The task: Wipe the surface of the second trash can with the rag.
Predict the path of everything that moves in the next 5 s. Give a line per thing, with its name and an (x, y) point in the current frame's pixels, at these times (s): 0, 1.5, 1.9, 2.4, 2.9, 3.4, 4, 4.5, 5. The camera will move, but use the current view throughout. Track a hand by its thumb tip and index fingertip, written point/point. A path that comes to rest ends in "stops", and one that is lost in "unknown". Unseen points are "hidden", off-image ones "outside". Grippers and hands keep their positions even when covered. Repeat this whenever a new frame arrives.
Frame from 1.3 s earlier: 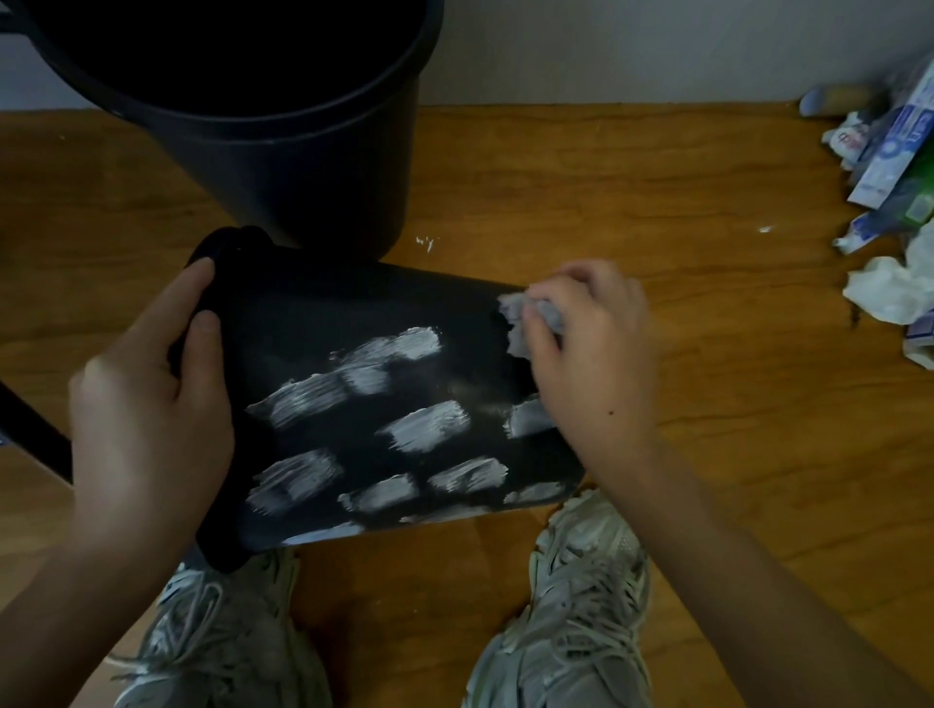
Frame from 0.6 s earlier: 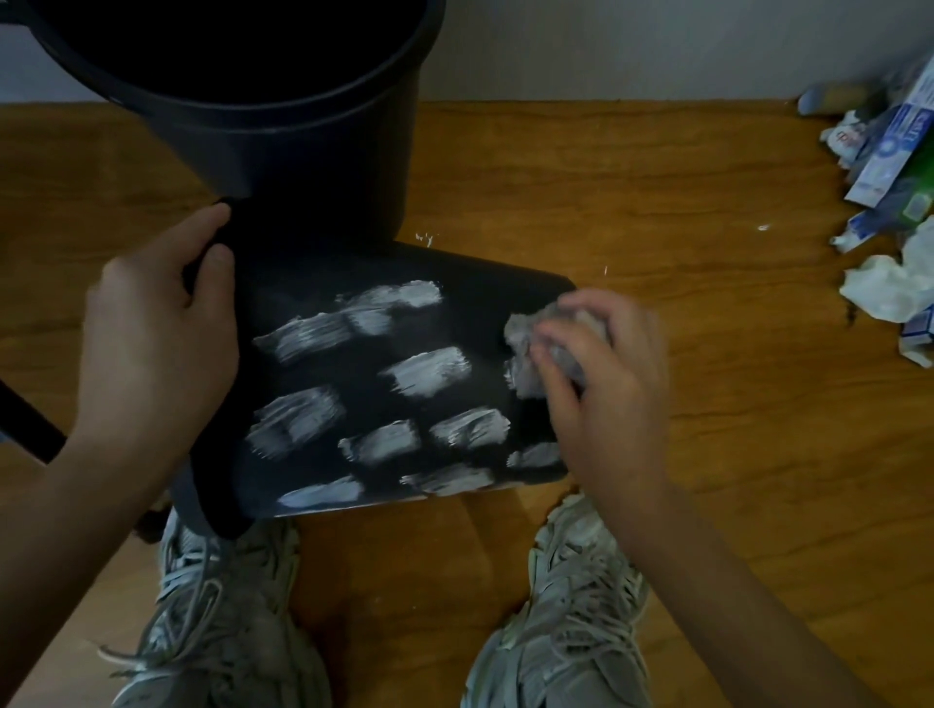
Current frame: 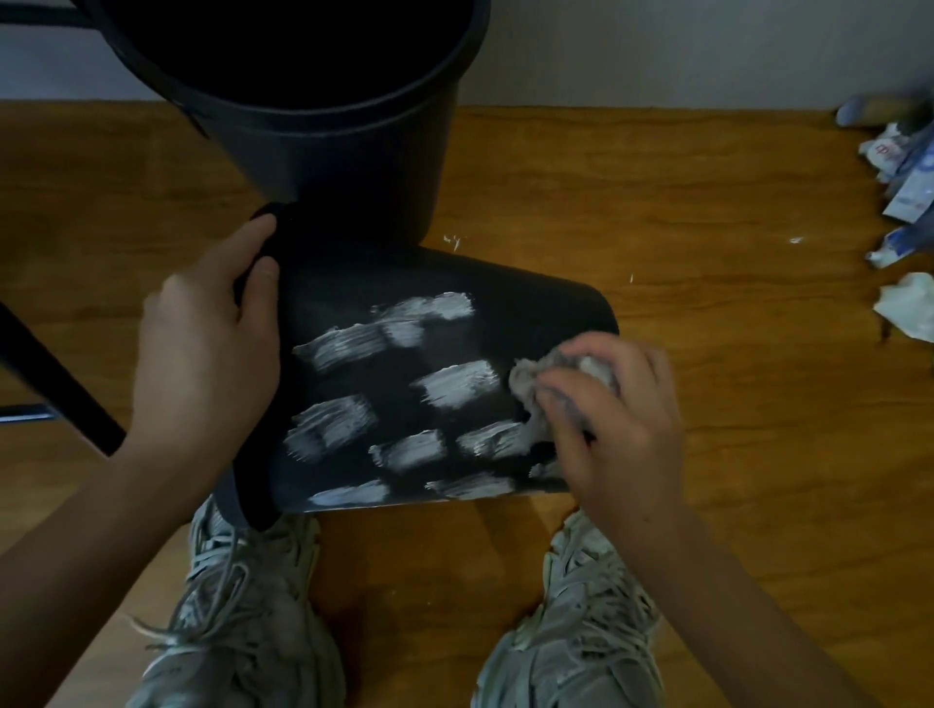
gray rag: (555, 388) (575, 428) (571, 330) (498, 327) (401, 329) (451, 318) (609, 228) (478, 304) (492, 324)
left hand: (262, 255)/(266, 210) (252, 257)/(255, 210) (260, 269)/(262, 216) (260, 304)/(258, 248) (266, 299)/(260, 237) (268, 304)/(259, 240) (274, 294)/(267, 233) (265, 299)/(257, 233) (268, 304)/(259, 239)
right hand: (554, 375)/(550, 370) (569, 415)/(560, 406) (573, 315)/(571, 308) (494, 309)/(499, 301) (388, 321)/(404, 263) (467, 276)/(478, 274) (570, 211)/(620, 204) (422, 311)/(471, 334) (469, 258)/(483, 251)

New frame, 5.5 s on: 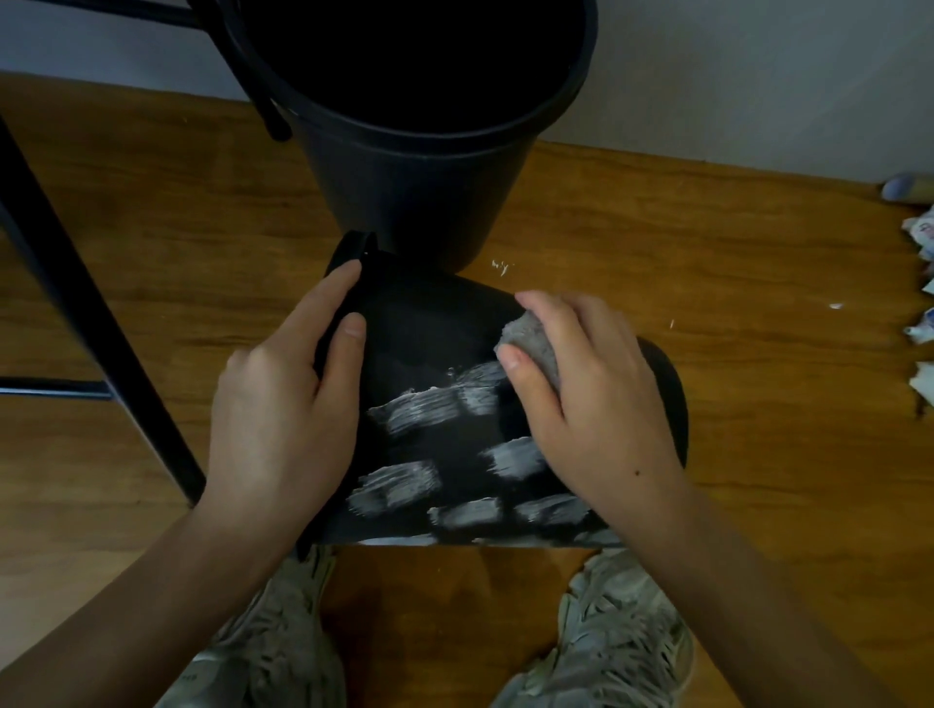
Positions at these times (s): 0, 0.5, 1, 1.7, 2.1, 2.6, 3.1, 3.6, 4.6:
black trash can with white smears: (493, 409) (490, 403) (493, 409) (497, 408) (505, 407) (507, 408) (504, 412) (509, 413) (514, 410)
gray rag: (531, 347) (468, 369) (488, 381) (430, 388) (418, 403) (473, 370) (401, 346) (395, 383) (467, 328)
left hand: (356, 309)/(354, 248) (346, 306)/(352, 248) (347, 299)/(356, 243) (356, 298)/(365, 238) (356, 295)/(366, 239) (359, 291)/(371, 238) (350, 292)/(364, 240) (340, 310)/(362, 260) (358, 310)/(357, 253)
right hand: (508, 342)/(523, 291) (441, 384)/(451, 322) (463, 392)/(466, 347) (410, 417)/(415, 366) (397, 424)/(395, 369) (450, 379)/(457, 339) (387, 366)/(387, 320) (374, 400)/(373, 362) (446, 323)/(454, 286)

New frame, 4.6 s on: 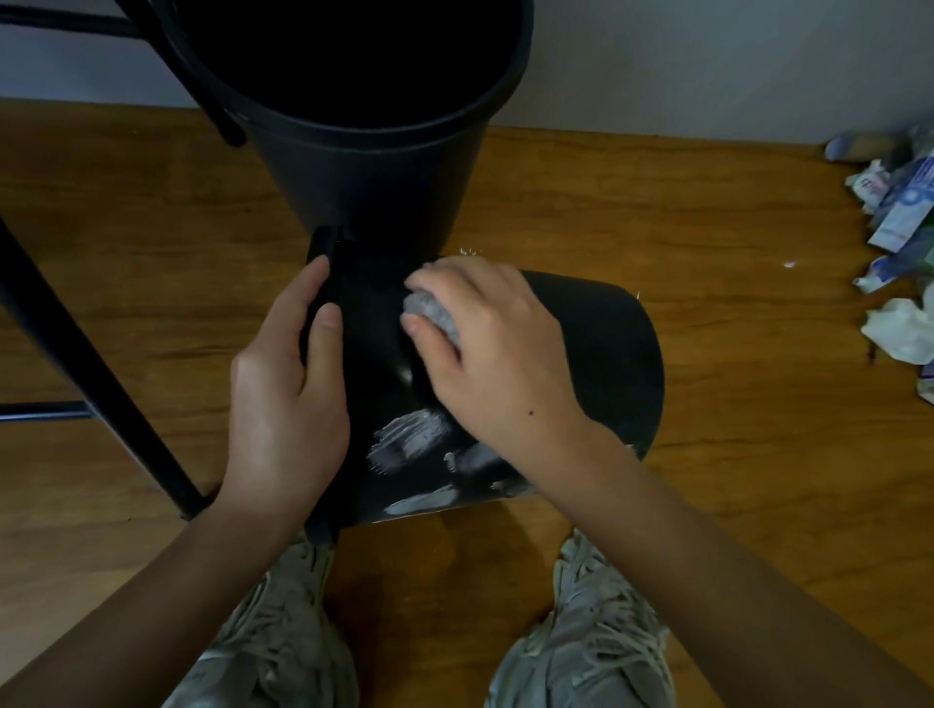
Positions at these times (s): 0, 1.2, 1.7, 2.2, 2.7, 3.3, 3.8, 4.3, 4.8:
black trash can with white smears: (485, 387) (480, 390) (472, 393) (478, 397) (480, 399) (492, 406) (617, 480) hidden hidden
gray rag: (433, 314) (579, 275) (545, 301) (546, 321) (524, 328) (520, 333) (702, 258) hidden hidden
left hand: (326, 305)/(320, 251) (332, 304)/(321, 244) (336, 260)/(333, 218) (334, 289)/(338, 243) (328, 300)/(328, 253) (330, 302)/(320, 246) (359, 219)/(384, 231) unknown
right hand: (413, 311)/(417, 275) (552, 265)/(551, 253) (520, 291)/(514, 268) (525, 311)/(519, 287) (508, 320)/(506, 300) (502, 342)/(505, 306) (669, 260)/(652, 216) unknown

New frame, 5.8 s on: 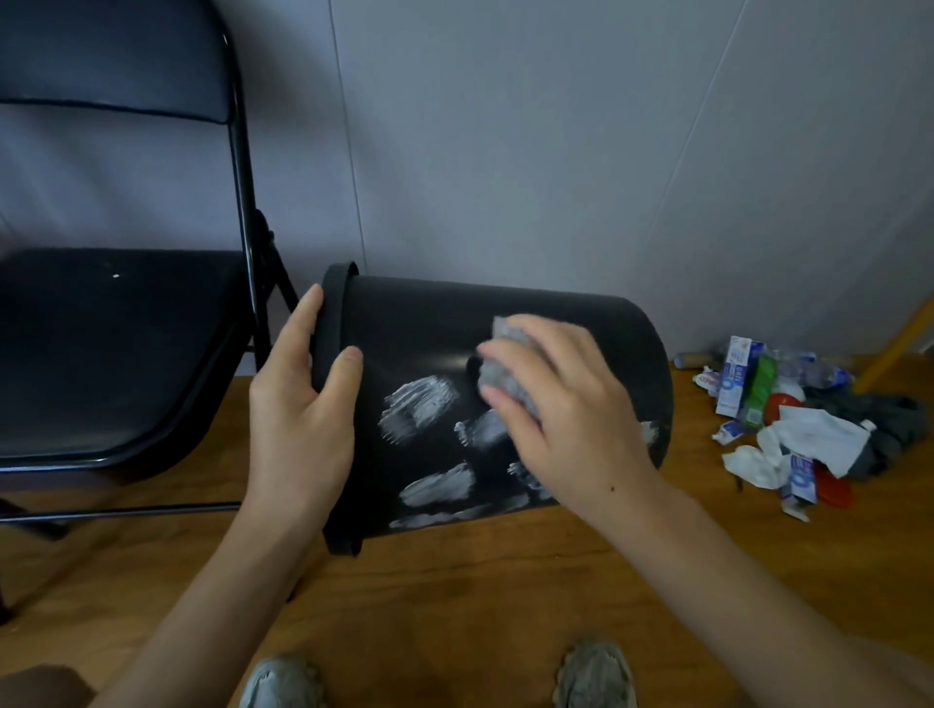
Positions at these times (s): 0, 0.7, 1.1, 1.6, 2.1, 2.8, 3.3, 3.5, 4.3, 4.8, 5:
black trash can with white smears: (493, 403) (520, 478) (507, 471) (529, 466) (543, 461) (548, 461) (544, 476) (539, 476) (526, 476) (514, 488) (530, 483)
gray rag: (509, 368) (563, 429) (589, 405) (536, 405) (467, 453) (490, 437) (467, 477) (488, 414) (480, 406) (426, 498) (452, 440)
left hand: (355, 345)/(316, 274) (396, 434)/(366, 375) (387, 416)/(356, 352) (411, 400)/(382, 335) (426, 384)/(396, 326) (439, 378)/(410, 324) (423, 381)/(397, 325) (430, 381)/(406, 322) (424, 384)/(399, 326) (384, 389)/(363, 336) (393, 389)/(374, 331)
right hand: (494, 377)/(493, 343) (546, 432)/(546, 404) (571, 406)/(574, 376) (518, 410)/(524, 377) (455, 469)/(452, 435) (476, 452)/(472, 424) (449, 495)/(443, 478) (473, 429)/(472, 398) (463, 418)/(459, 392) (406, 515)/(402, 517) (435, 451)/(430, 427)

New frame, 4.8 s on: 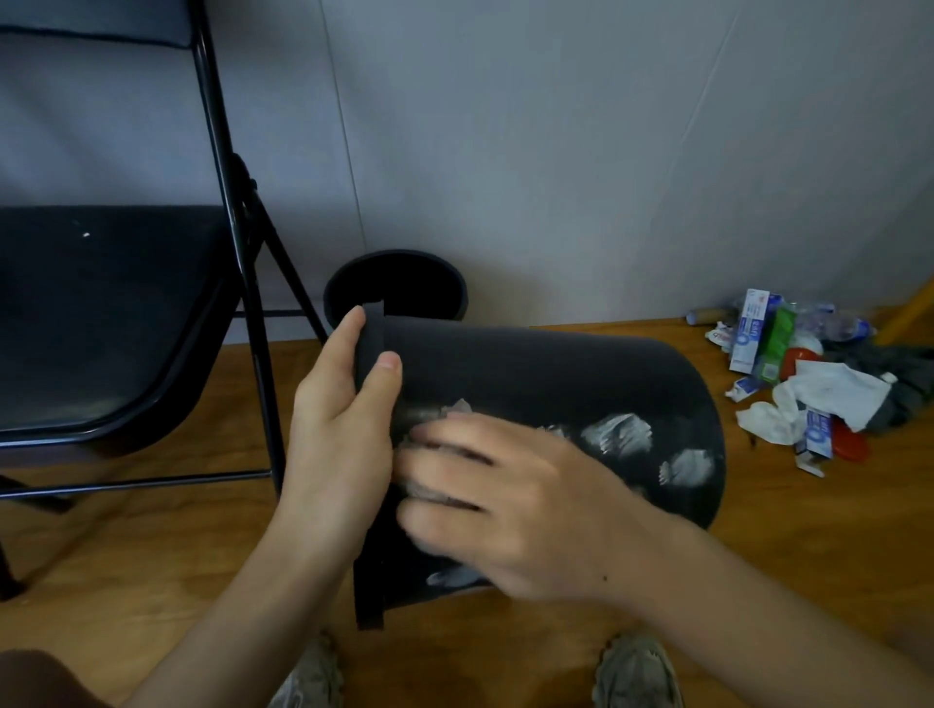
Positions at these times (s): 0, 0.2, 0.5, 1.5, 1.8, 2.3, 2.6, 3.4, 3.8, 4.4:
black trash can with white smears: (537, 453) (556, 447) (505, 411) (504, 386) (534, 402) (507, 381) (519, 406) (531, 401) (521, 391) (506, 387)
gray rag: (438, 467) (466, 401) (608, 322) (707, 330) (740, 319) (717, 314) (715, 316) (616, 309) (596, 315) (523, 358)
left hand: (385, 345)/(359, 286) (396, 345)/(370, 278) (346, 326)/(309, 247) (364, 322)/(307, 226) (401, 376)/(365, 255) (356, 273)/(370, 228) (373, 306)/(367, 248) (400, 301)/(405, 252) (386, 318)/(369, 237) (381, 326)/(346, 231)
right hand: (417, 486)/(413, 488) (447, 414)/(440, 387) (574, 313)/(572, 301) (693, 271)/(685, 277) (719, 254)/(710, 261) (709, 249)/(701, 251) (701, 253)/(692, 261) (585, 300)/(586, 275) (567, 305)/(571, 280) (505, 367)/(497, 335)

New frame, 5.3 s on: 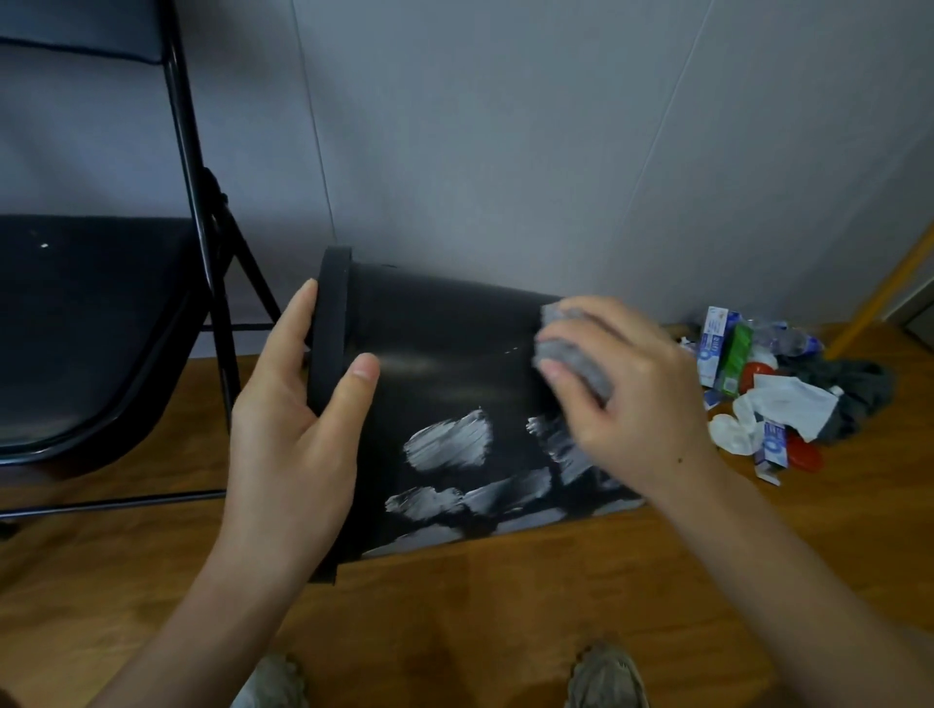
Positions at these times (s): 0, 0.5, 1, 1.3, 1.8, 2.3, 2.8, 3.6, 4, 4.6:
black trash can with white smears: (489, 409) (478, 397) (473, 347) (485, 234) (460, 207) (447, 229) (438, 217) (447, 213) (440, 238) (408, 268)
gray rag: (572, 355) (589, 343) (567, 286) (518, 213) (506, 189) (475, 205) (459, 220) (538, 202) (591, 217) (585, 236)
left hand: (368, 355)/(330, 263) (354, 354)/(309, 265) (340, 307)/(278, 202) (334, 196)/(257, 40) (307, 171)/(240, 29) (302, 214)/(240, 84) (292, 202)/(224, 76) (308, 211)/(240, 77) (290, 212)/(223, 91) (234, 189)/(170, 97)
right hand: (548, 350)/(541, 331) (559, 338)/(557, 314) (541, 280)/(542, 256) (496, 208)/(505, 180) (486, 181)/(494, 158) (453, 203)/(461, 175) (441, 221)/(443, 192) (514, 191)/(522, 177) (571, 204)/(572, 194) (564, 230)/(571, 210)

